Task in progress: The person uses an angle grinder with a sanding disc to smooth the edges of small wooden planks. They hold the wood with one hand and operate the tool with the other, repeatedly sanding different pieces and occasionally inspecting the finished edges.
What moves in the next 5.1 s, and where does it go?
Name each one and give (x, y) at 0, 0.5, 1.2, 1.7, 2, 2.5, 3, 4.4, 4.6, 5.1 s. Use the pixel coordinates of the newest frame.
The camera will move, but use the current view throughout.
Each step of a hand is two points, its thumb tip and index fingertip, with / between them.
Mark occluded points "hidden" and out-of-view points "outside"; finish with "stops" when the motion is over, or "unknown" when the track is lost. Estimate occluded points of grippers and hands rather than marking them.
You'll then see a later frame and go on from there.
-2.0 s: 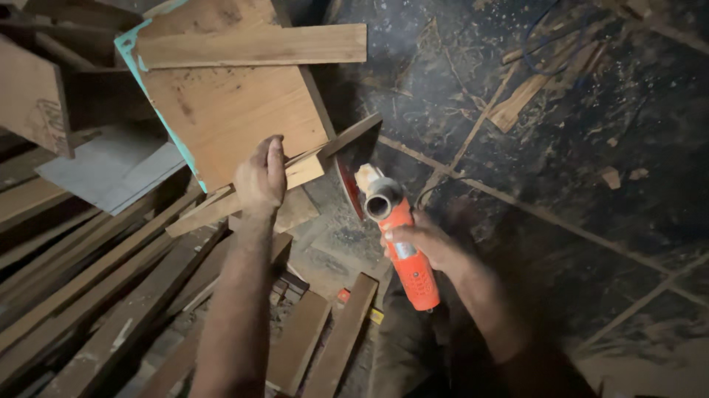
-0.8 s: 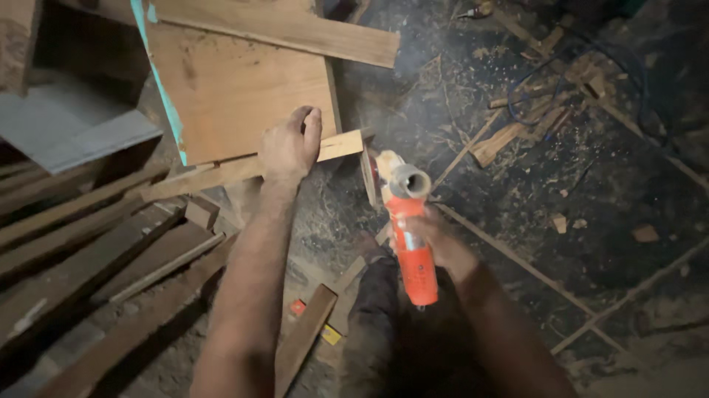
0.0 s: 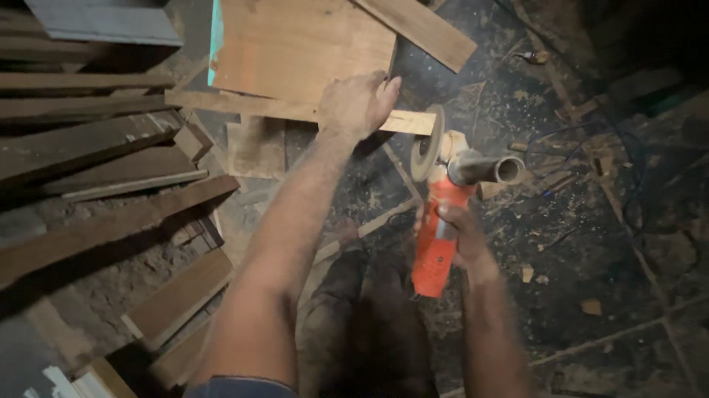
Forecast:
orange angle grinder: (445, 208) (444, 220) (436, 212) (439, 216) (440, 218) (440, 231) (425, 217) (426, 210) (430, 220) (426, 237)
left hand: (394, 84)/(381, 85) (396, 86)/(382, 85) (397, 85)/(381, 86) (397, 82)/(382, 77) (397, 82)/(383, 82) (391, 73)/(384, 70) (387, 68)/(379, 70) (390, 73)/(384, 76) (397, 73)/(392, 75) (392, 71)/(385, 72)
right hand: (443, 219)/(426, 206) (441, 223)/(429, 207) (436, 218)/(423, 211) (438, 219)/(420, 214) (437, 224)/(421, 208) (438, 227)/(431, 217) (422, 222)/(418, 199) (419, 219)/(414, 192) (425, 222)/(420, 195) (419, 241)/(427, 204)

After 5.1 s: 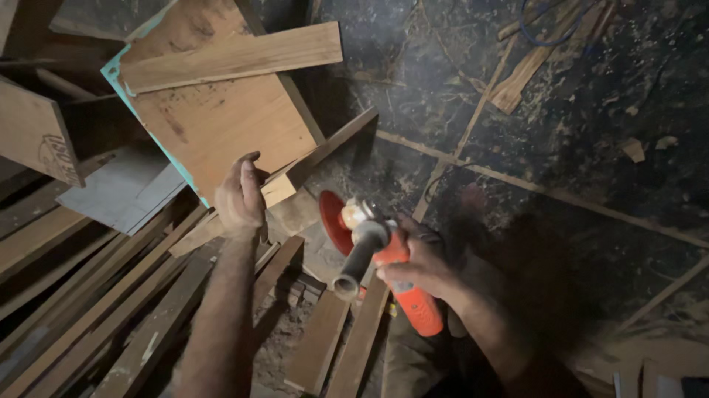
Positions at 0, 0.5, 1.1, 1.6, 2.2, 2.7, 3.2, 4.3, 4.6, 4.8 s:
orange angle grinder: (392, 259) (378, 249) (375, 243) (375, 240) (383, 247) (384, 241) (381, 239) (382, 249) (379, 240) (398, 242)
right hand: (383, 271)/(380, 224) (369, 263)/(365, 229) (365, 259)/(362, 225) (366, 254)/(361, 230) (376, 257)/(370, 224) (379, 256)/(372, 227) (372, 247)/(365, 232) (373, 257)/(367, 229) (369, 256)/(367, 234) (390, 252)/(384, 233)

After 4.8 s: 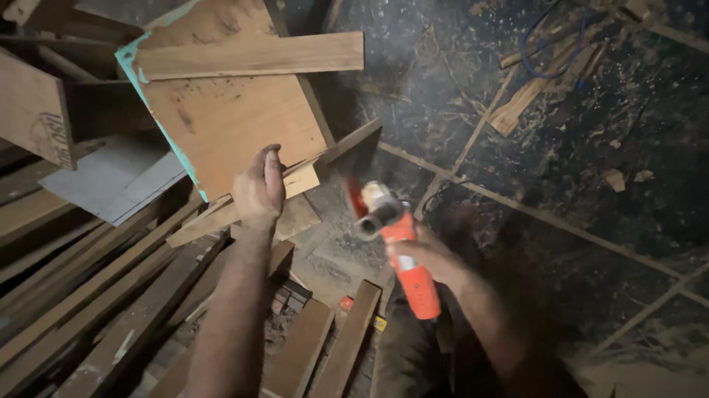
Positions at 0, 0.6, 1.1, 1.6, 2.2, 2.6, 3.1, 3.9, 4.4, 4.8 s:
orange angle grinder: (400, 241) (438, 206) (418, 110) (341, 15) outside outside outside outside outside outside
left hand: (270, 152)/(276, 144) (278, 150)/(280, 145) (282, 152)/(281, 149) (231, 80)/(187, 46) outside outside outside outside outside outside
right hand: (392, 250)/(387, 232) (432, 208)/(424, 201) (414, 112)/(405, 107) (334, 14)/(329, 19) outside outside outside outside outside outside

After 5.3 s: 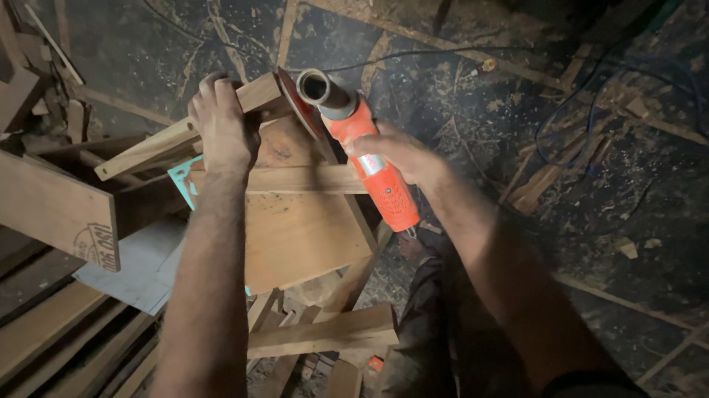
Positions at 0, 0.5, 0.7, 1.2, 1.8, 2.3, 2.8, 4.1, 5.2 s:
orange angle grinder: (358, 146) (359, 150) (356, 145) (375, 145) (359, 154) (352, 153) (361, 152) (356, 157) (352, 160)
right hand: (348, 147)/(343, 140) (351, 152)/(344, 142) (352, 148)/(345, 139) (367, 146)/(363, 143) (352, 157)/(346, 152) (346, 154)/(340, 148) (351, 154)/(348, 149) (346, 156)/(336, 144) (344, 164)/(338, 157)

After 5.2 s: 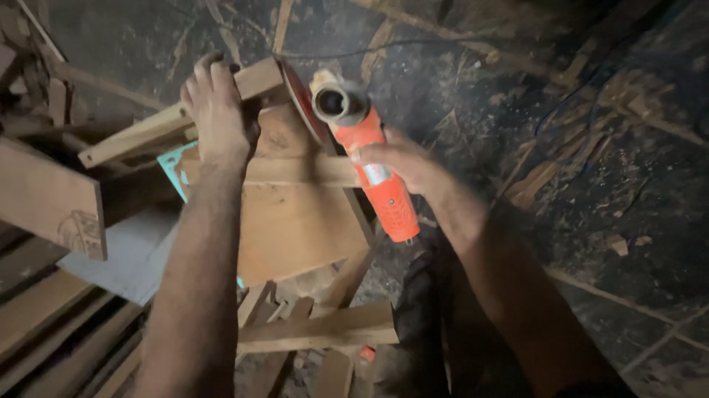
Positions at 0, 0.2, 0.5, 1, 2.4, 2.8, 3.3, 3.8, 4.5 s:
orange angle grinder: (364, 151) (365, 149) (365, 139) (373, 142) (358, 141) (382, 139) (360, 135) (362, 145) (363, 158)
right hand: (357, 156)/(349, 148) (360, 152)/(349, 141) (357, 142)/(354, 136) (365, 144)/(359, 139) (352, 142)/(347, 136) (374, 140)/(371, 140) (353, 143)/(348, 139) (355, 147)/(346, 141) (352, 158)/(344, 150)

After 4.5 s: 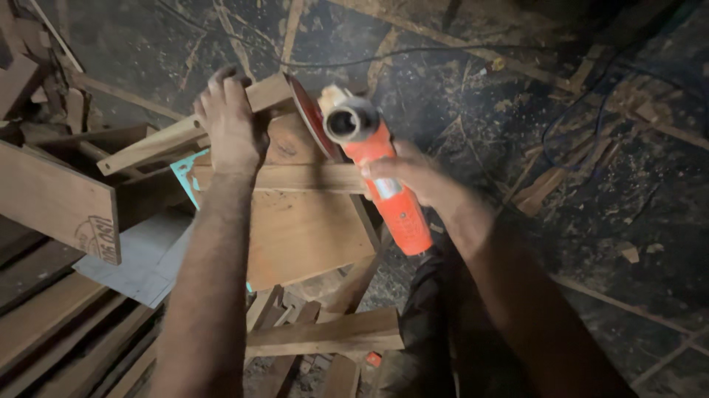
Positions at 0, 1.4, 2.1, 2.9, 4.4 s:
orange angle grinder: (376, 165) (373, 151) (488, 240) (387, 132) (380, 132)
left hand: (273, 114)/(247, 80) (271, 117)/(244, 85) (400, 250)/(388, 224) (383, 296)/(377, 296) (378, 296)/(370, 299)
right hand: (365, 164)/(357, 156) (363, 153)/(362, 152) (484, 234)/(468, 248) (380, 131)/(375, 138) (371, 133)/(364, 130)

